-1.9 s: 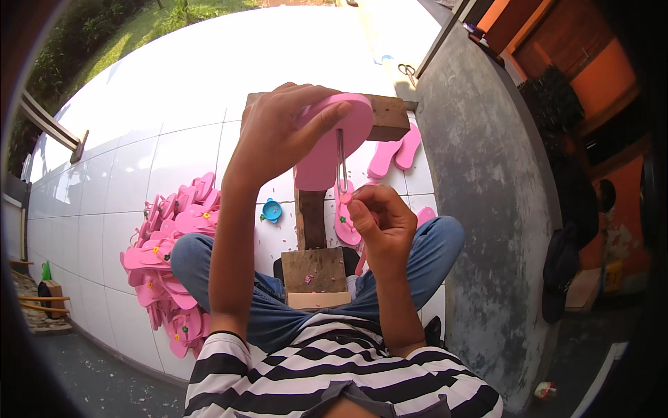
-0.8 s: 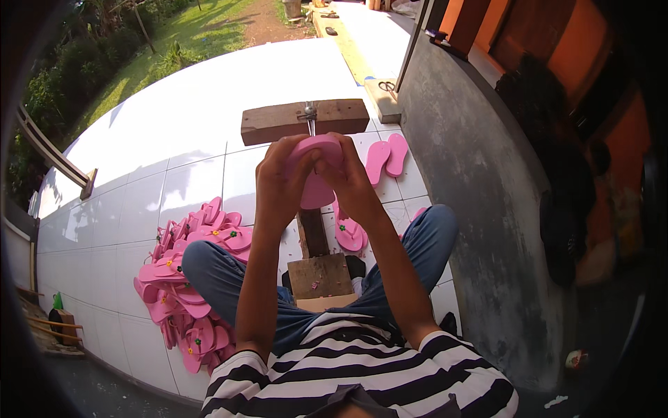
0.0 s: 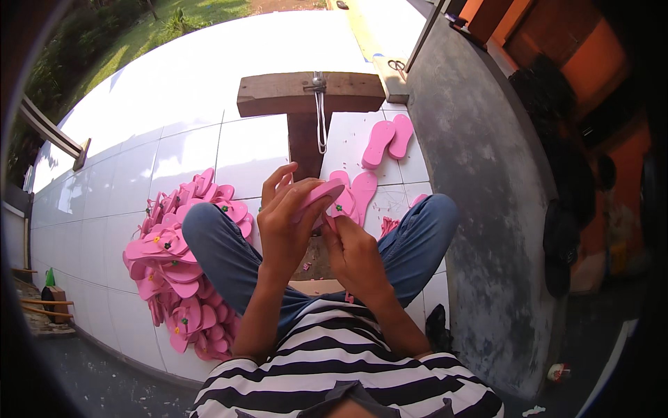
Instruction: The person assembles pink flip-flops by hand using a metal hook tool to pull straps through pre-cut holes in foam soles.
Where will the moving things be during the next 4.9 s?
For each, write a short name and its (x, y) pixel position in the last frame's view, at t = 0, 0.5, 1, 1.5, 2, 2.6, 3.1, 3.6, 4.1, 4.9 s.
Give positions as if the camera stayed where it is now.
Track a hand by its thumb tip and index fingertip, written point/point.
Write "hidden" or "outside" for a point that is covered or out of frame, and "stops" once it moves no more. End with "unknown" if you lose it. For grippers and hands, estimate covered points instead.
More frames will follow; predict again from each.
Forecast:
pink foam flip-flop sole: (318, 204) (337, 205) (330, 179) (334, 144) (338, 121) (333, 112) stops
pink strap with yellow flower: (333, 227) (328, 262) (322, 235) (315, 200) (324, 207) (314, 202) (320, 199) (318, 190) (329, 207) (323, 167)
left hand: (324, 203)/(320, 184) (303, 232)/(293, 210) (321, 205)/(317, 184) (321, 175)/(308, 152) (328, 140)/(317, 118) (307, 166)/(304, 158) (298, 220)/(302, 217) (305, 195)/(303, 191) (331, 195)/(325, 188) (328, 92)/(318, 82)
right hand: (323, 231)/(327, 231) (373, 207)/(350, 193) (334, 205)/(347, 180) (331, 190)/(354, 153) (338, 153)/(363, 118) (323, 176)/(332, 166) (345, 233)/(340, 228) (363, 189)/(360, 177) (336, 187)/(327, 180) (324, 170)/(329, 162)

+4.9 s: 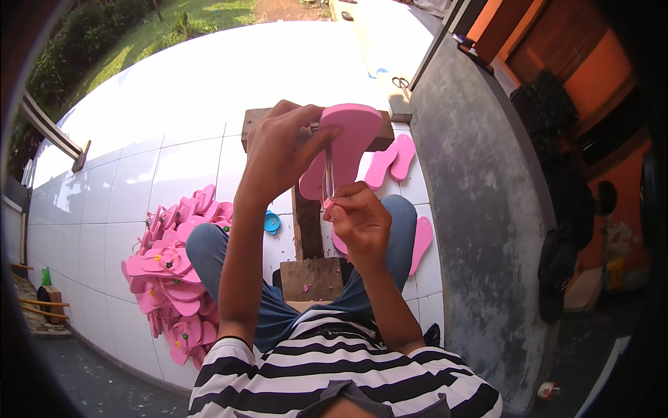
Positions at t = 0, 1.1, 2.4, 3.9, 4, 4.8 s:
pink foam flip-flop sole: (340, 146) (340, 176) (347, 265) (312, 227) (311, 225) (315, 133)
pink strap with yellow flower: (329, 207) (328, 254) (320, 316) hidden hidden (304, 219)
left hand: (336, 130)/(325, 117) (343, 140)/(354, 147) (354, 244)/(354, 234) (329, 257)/(307, 229) (331, 253)/(307, 227) (325, 135)/(290, 105)
right hand: (330, 209)/(334, 202) (335, 157)/(335, 120) (334, 253)/(346, 217) (337, 230)/(340, 212) (338, 228)/(342, 211) (334, 154)/(342, 156)

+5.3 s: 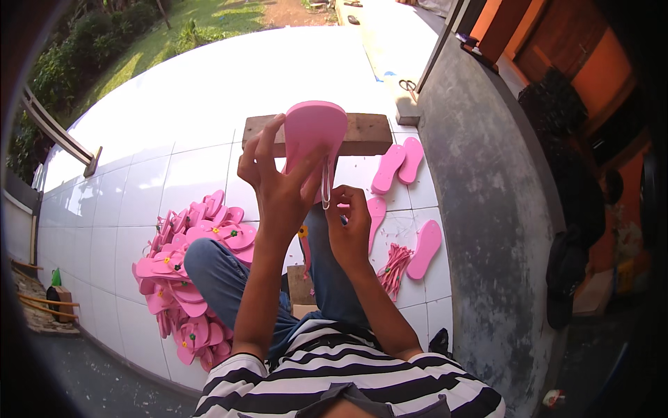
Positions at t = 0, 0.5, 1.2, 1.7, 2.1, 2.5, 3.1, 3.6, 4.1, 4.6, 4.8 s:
pink foam flip-flop sole: (313, 146) (316, 149) (315, 147) (313, 149) (312, 157) stops
pink strap with yellow flower: (304, 234) (303, 229) (303, 228) (303, 227) (299, 214) (312, 230) (351, 233) (332, 224) stops
left hand: (316, 167)/(319, 153) (314, 167)/(312, 156) (312, 164)/(310, 152) (300, 186)/(295, 172) (313, 253)/(321, 240) (336, 264)/(339, 251) (355, 250)/(354, 244) (289, 129)/(274, 101) (332, 229)/(330, 214) (317, 209)/(311, 205) (282, 140)/(277, 138)
right hand: (327, 199)/(335, 191) (345, 189)/(348, 179) (339, 174)/(337, 160) (335, 189)/(337, 163) (303, 256)/(305, 238) (356, 261)/(354, 258) (359, 230)/(360, 218) (352, 205)/(338, 205) (347, 225)/(330, 232) (343, 222)/(339, 213) (352, 204)/(341, 204)

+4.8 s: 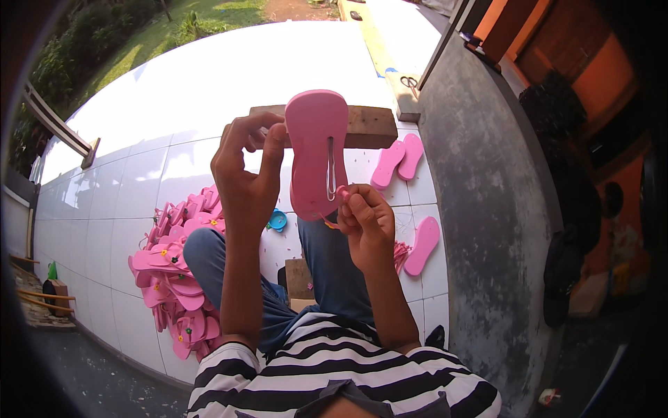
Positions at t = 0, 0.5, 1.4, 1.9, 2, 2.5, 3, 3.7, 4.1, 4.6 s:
pink foam flip-flop sole: (317, 154) (318, 154) (318, 174) (332, 341) (331, 312) (317, 257) (318, 263) (325, 247) (342, 231) (376, 240)
pink strap with yellow flower: (333, 222) (328, 218) (328, 220) (334, 330) (335, 352) (345, 289) (331, 271) (326, 224) (346, 207) (380, 229)
pink flip-flop with green flower: (350, 211) (350, 211) (350, 211) (350, 211) (350, 211) (350, 211) (350, 211) (353, 209) (409, 220) (375, 248)
left hand: (288, 130)/(282, 128) (315, 119)/(308, 112) (322, 164)/(321, 153) (340, 320)/(325, 298) (338, 313)/(328, 296) (287, 225)/(288, 218) (279, 291)/(282, 270) (314, 281)/(321, 253) (324, 241)/(349, 248) (348, 252)/(368, 255)
right hand: (356, 198)/(344, 197) (345, 198)/(334, 202) (348, 174)/(342, 146) (350, 312)/(348, 289) (347, 322)/(356, 295) (353, 274)/(350, 257) (365, 227)/(364, 221) (341, 231)/(369, 218) (380, 267)/(424, 243) (362, 303)/(401, 266)

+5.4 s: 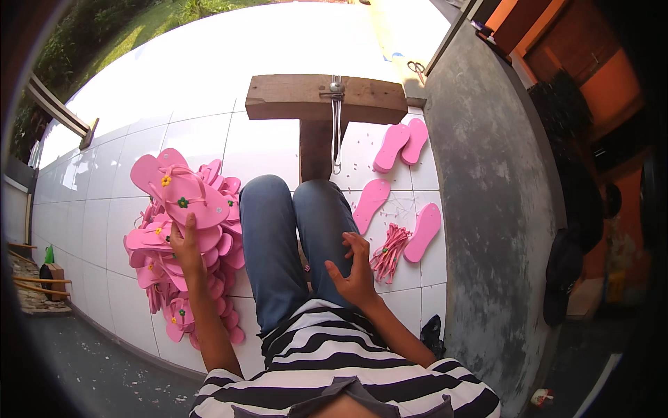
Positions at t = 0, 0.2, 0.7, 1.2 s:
pink foam flip-flop sole: (173, 190) (163, 203) (182, 195) (172, 200)
pink strap with yellow flower: (167, 180) (163, 199) (180, 191) (173, 194)
pink flip-flop with green flower: (183, 194) (168, 207) (186, 200) (183, 203)
left hand: (190, 215)/(182, 210) (167, 205)/(150, 204) (189, 213)/(172, 207) (192, 207)/(186, 196)
right hand: (327, 265)/(345, 235) (322, 252)/(331, 229) (360, 219)/(371, 210) (350, 232)/(365, 225)

